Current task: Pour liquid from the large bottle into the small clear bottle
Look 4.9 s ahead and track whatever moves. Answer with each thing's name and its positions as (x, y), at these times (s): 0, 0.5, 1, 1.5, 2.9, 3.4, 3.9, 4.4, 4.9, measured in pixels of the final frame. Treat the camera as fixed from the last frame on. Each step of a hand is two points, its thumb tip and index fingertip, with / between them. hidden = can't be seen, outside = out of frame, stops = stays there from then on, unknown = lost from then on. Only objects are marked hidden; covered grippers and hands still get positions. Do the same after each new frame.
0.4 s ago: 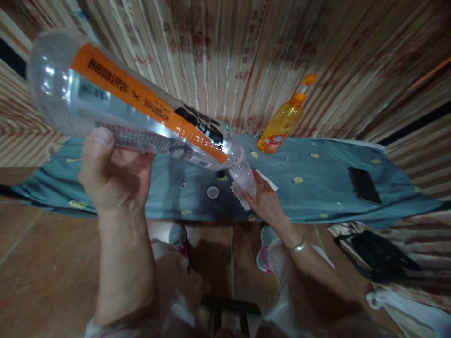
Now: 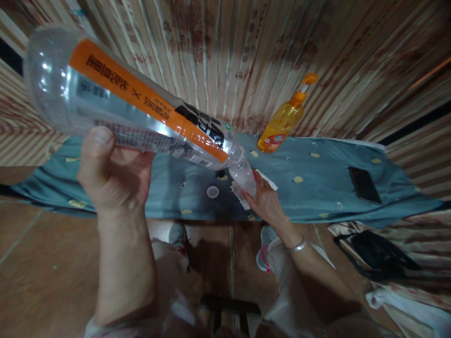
left hand: (110, 144)/(121, 99) (111, 138)/(118, 100) (109, 144)/(109, 91) (112, 141)/(118, 97) (106, 138)/(112, 100) (111, 139)/(118, 93) (113, 139)/(114, 87) (112, 136)/(125, 106) (111, 134)/(111, 84)

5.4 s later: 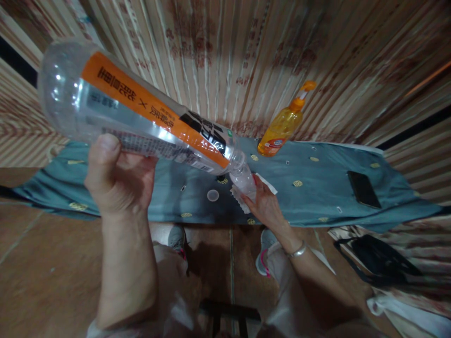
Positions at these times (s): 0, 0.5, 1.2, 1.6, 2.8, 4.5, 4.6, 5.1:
left hand: (123, 143)/(114, 89) (121, 142)/(115, 92) (120, 142)/(131, 121) (136, 140)/(99, 80) (157, 142)/(99, 81) (155, 141)/(109, 87) (153, 142)/(108, 88) (149, 143)/(110, 95)

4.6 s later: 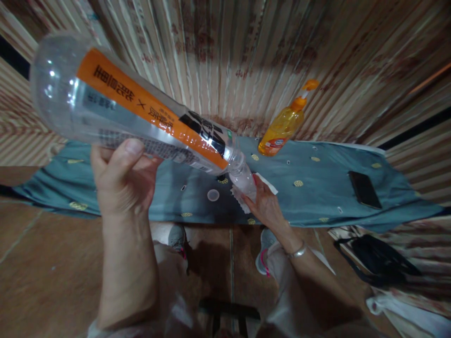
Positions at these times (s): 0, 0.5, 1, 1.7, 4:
left hand: (153, 142)/(107, 87) (149, 143)/(109, 94) (147, 141)/(116, 95) (154, 142)/(102, 81) unknown

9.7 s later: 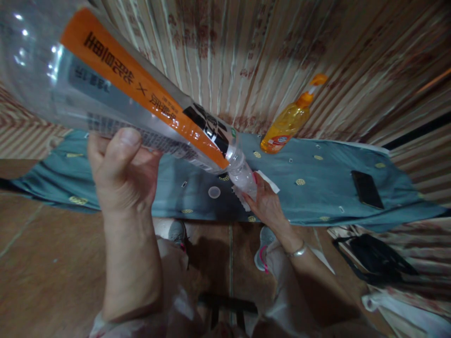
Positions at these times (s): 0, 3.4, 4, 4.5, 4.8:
large clear bottle with orange and silver label: (123, 91) hidden (163, 61) (197, 82) (166, 73)

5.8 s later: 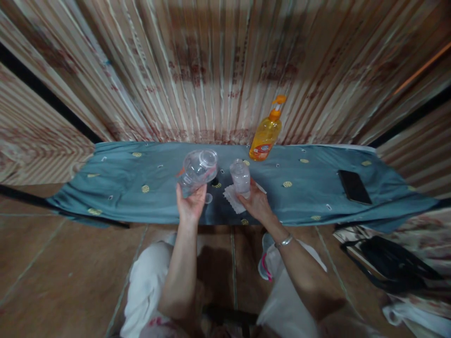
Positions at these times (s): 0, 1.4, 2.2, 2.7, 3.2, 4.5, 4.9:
large clear bottle with orange and silver label: (197, 171) (188, 163) stops
small clear bottle: (241, 177) (241, 177) (226, 178) (215, 177) (226, 196) (230, 211) (231, 206)
white paper tissue: (240, 197) (240, 197) (240, 197) (240, 197) (244, 193) (218, 196) (204, 204)
left hand: (179, 184)/(194, 179) (208, 179)/(210, 178) (239, 192)/(224, 176) (228, 191)/(217, 178) (236, 208)/(228, 193) (238, 223)/(232, 205) (238, 214)/(233, 201)
right hand: (236, 193)/(246, 177) (236, 193)/(245, 177) (228, 198)/(231, 179) (256, 184)/(262, 176) (250, 188)/(250, 182) (238, 179)/(243, 184) (238, 191)/(235, 185)

